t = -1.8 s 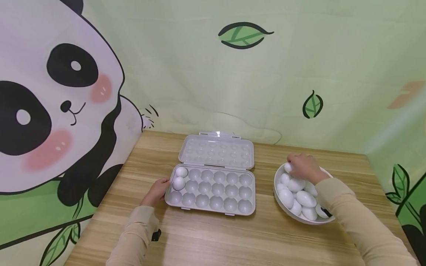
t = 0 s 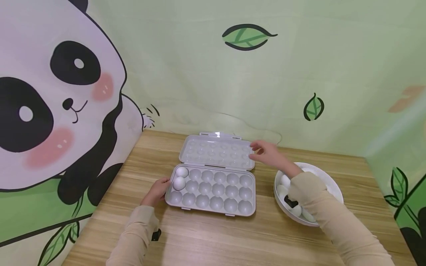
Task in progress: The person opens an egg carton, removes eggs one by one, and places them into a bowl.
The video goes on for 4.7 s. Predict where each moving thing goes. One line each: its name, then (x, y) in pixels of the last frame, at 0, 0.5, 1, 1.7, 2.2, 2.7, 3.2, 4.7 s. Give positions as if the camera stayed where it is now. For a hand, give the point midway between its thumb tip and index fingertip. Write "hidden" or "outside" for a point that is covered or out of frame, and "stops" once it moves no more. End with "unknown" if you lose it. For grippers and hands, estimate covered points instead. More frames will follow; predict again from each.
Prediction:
white egg: (178, 183) (178, 183) (178, 183) (178, 183) (178, 183) (179, 183) (182, 179) (249, 148)
right hand: (245, 150) (208, 166) (188, 176) (178, 183) (178, 188) (177, 184) (180, 175) (243, 145)

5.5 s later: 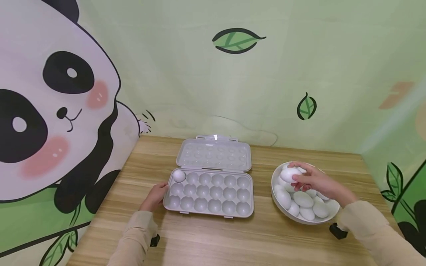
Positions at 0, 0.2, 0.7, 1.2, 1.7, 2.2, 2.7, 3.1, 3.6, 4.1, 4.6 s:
white egg: (291, 175) (298, 182) (304, 199) (304, 207) (304, 212) stops
right hand: (281, 170) (287, 176) (291, 192) (289, 200) (289, 205) (290, 203) (291, 201) (279, 178) (227, 165) (204, 166) (189, 171)

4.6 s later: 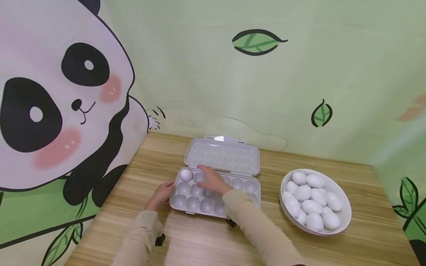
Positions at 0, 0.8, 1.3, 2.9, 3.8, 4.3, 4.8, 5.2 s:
white egg: (186, 175) (186, 175) (185, 175) (186, 176) (193, 162) (203, 152) (243, 149) (282, 161)
right hand: (197, 171) (184, 176) (183, 182) (184, 172) (192, 158) (203, 148) (239, 146) (275, 156)

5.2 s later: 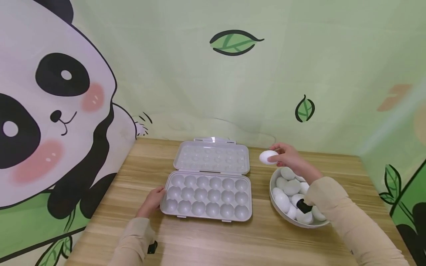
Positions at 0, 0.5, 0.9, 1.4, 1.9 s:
white egg: (269, 157) (282, 176) (281, 180) stops
right hand: (261, 153) (273, 170) (272, 174) (270, 176) (269, 176)

